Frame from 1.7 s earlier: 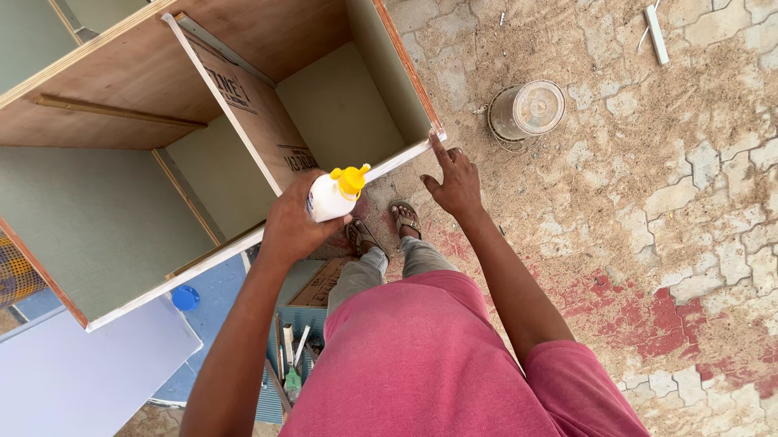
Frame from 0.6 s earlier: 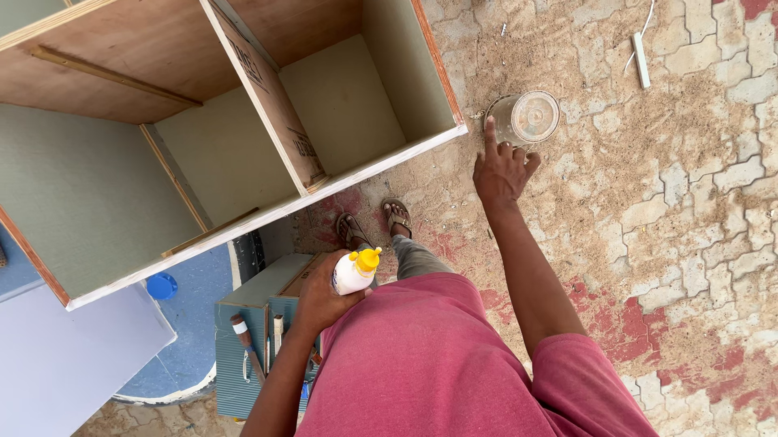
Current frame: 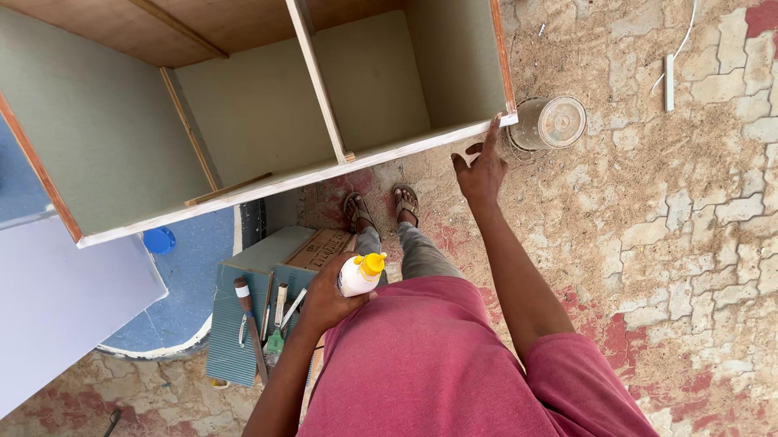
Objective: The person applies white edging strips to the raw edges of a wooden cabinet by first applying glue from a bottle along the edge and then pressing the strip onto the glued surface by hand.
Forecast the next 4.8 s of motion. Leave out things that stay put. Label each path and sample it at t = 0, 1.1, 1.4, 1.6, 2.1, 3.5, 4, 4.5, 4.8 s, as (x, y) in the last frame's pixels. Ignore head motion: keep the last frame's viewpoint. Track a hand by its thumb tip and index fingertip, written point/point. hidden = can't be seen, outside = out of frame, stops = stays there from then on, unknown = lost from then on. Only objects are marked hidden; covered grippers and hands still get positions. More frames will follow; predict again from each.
white glue bottle with yellow cap: (361, 274) (305, 320) (311, 338) (313, 337) (270, 339) (171, 288) (190, 243) (175, 247) (175, 247)
left hand: (375, 297)/(356, 256) (308, 347)/(292, 295) (325, 351)/(294, 326) (323, 348)/(292, 326) (278, 350)/(248, 334) (180, 280)/(154, 293) (204, 237)/(181, 247) (134, 287)/(106, 287) (31, 274)/(16, 271)
right hand: (456, 159)/(500, 120) (312, 221)/(297, 172) (240, 233)/(206, 202) (181, 248)/(138, 217) (177, 258)/(139, 213) (257, 290)/(238, 278) (360, 234)/(378, 238) (192, 104)/(171, 57) outside

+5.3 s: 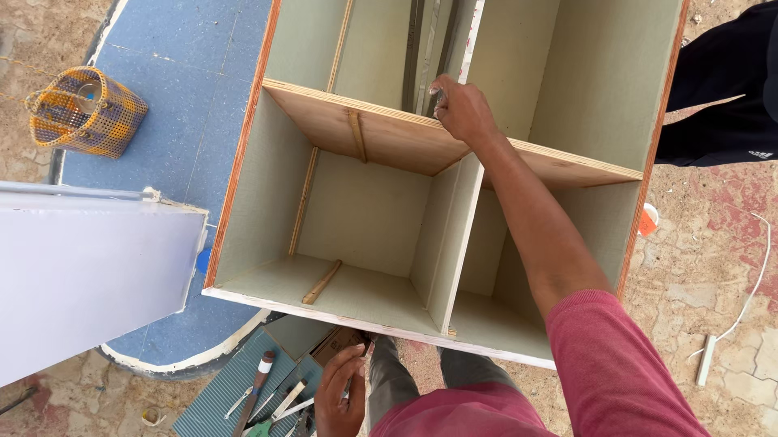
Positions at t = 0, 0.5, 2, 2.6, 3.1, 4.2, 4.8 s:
long white marbled edging strip: (438, 102) (661, 146) (391, 342) (400, 337) (397, 353) (413, 342) (421, 338)
left hand: (360, 369)/(361, 362) (485, 219)/(425, 157) (221, 326)/(185, 318) (222, 309)/(205, 299) (212, 324)/(200, 322) (221, 306)/(216, 283) (219, 302)/(228, 290)
right hand: (441, 109)/(435, 88) outside (585, 374)/(581, 348) (582, 381)/(578, 356) (560, 399)/(558, 374) (567, 390)/(567, 366) (559, 370)/(557, 352)

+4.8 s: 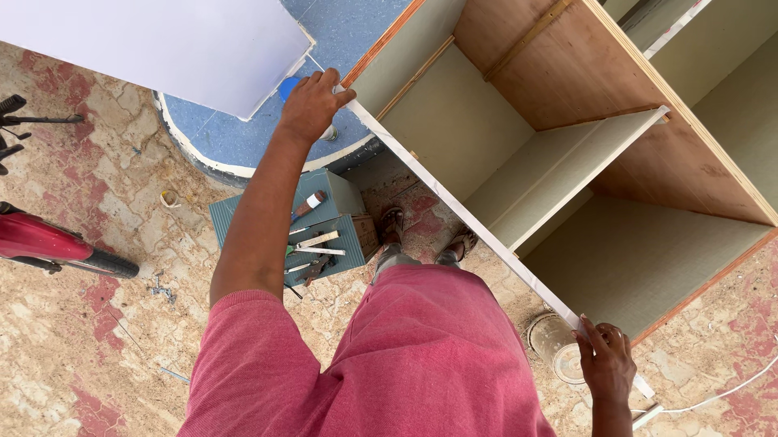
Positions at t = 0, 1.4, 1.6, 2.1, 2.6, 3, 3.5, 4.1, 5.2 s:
long white marbled edging strip: (486, 238) (476, 225) (477, 228) (462, 214) (379, 132) (389, 147) (377, 131) (387, 137) (478, 227)
left hand: (339, 101)/(351, 96) (334, 104)/(350, 93) (336, 104)/(351, 95) (334, 102)/(352, 93) (340, 106)/(350, 93) (341, 101)/(350, 77) (335, 101)/(334, 39) (337, 99)/(360, 73) (339, 105)/(350, 93)
right hand: (575, 333)/(583, 319) (566, 327)/(580, 315) (552, 300)/(561, 286) (468, 217)/(482, 206) (391, 138)/(407, 120) (356, 101)/(372, 75) (352, 84)/(376, 54) (355, 82)/(372, 50) (505, 254)/(525, 233)

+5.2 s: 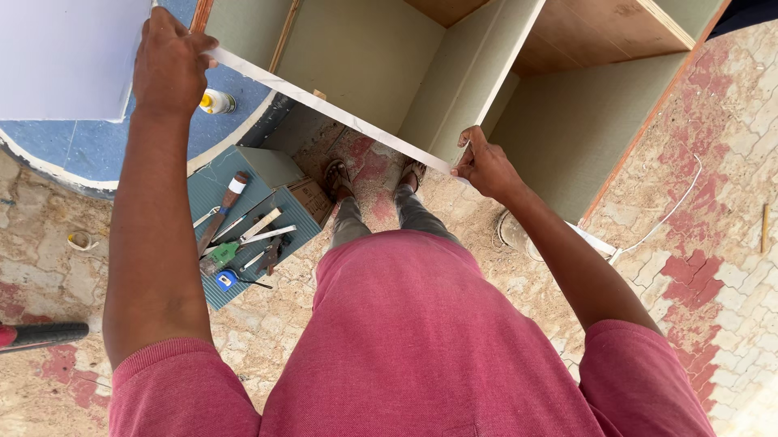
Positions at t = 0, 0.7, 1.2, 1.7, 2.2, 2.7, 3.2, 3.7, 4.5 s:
long white marbled edging strip: (416, 154) (430, 162) (423, 163) (452, 174) (453, 177) (460, 178) (460, 177) stops
left hand: (207, 66)/(212, 47) (193, 68)/(199, 51) (175, 58)/(176, 52) (176, 60)/(179, 49) (178, 64)/(184, 52) (173, 63)/(190, 54) (174, 56)/(195, 54) (176, 62)/(194, 55) (191, 61)/(206, 49)
right hand: (451, 172)/(465, 143) (524, 205)/(535, 187) (572, 229)/(572, 216) (579, 239)/(597, 248) (572, 233)/(594, 242) (574, 231)/(596, 243) (538, 209)/(559, 219) (506, 192)/(521, 205) (548, 215)/(560, 198)

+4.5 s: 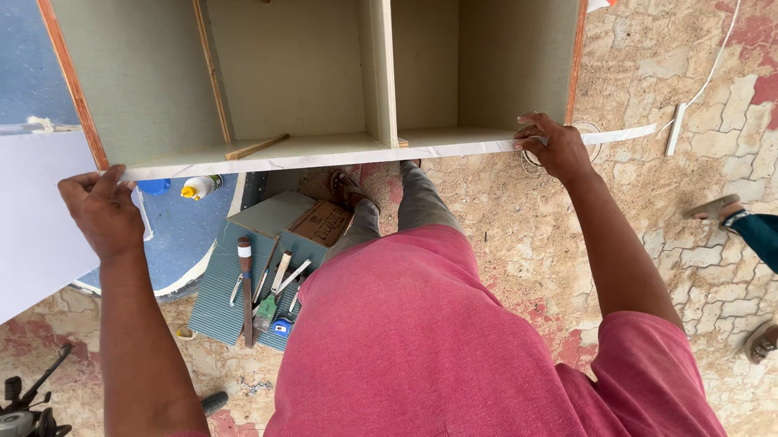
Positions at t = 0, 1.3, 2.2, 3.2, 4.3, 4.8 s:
long white marbled edging strip: (396, 154) (217, 170) (131, 178) (278, 181) (389, 153) (406, 150)
left hand: (123, 189)/(126, 174) (129, 188)/(119, 169) (109, 183)/(41, 142) (114, 205)/(78, 177) (472, 166)/(491, 138) (557, 149)/(570, 140)
right hand: (519, 143)/(524, 119) (233, 171)/(231, 135) (103, 170)/(88, 131) (127, 165)/(111, 144) (576, 139)/(628, 117) (569, 148)/(590, 139)

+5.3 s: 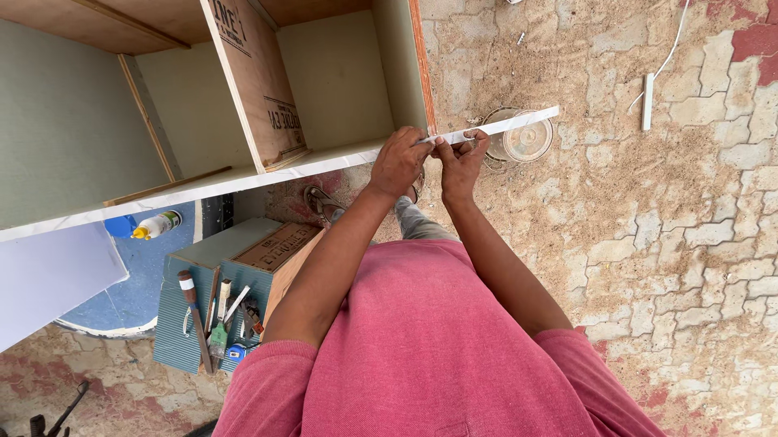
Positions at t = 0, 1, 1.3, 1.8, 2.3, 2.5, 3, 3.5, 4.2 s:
long white marbled edging strip: (274, 177) (281, 172) (286, 174) (278, 180) (224, 191) (222, 191) (223, 193) (229, 176) (229, 176)
short white edging strip offcut: hidden hidden hidden hidden (496, 145) (496, 153) (505, 76) (477, 14) (321, 67)
left hand: (426, 153)/(432, 146) (432, 148)/(429, 137) (438, 141)/(423, 111) (435, 141)/(415, 109) (435, 143)/(414, 109) (435, 146)/(419, 113) (420, 152)/(429, 127) (411, 152)/(425, 128) (246, 191)/(248, 176)
right hand: (441, 140)/(467, 131) (450, 140)/(473, 130) (457, 135)/(484, 128) (452, 137)/(479, 128) (444, 146)/(466, 140) (465, 151)/(481, 147) (454, 150)/(455, 140) (460, 121)/(472, 94) (374, 78)/(357, 61)

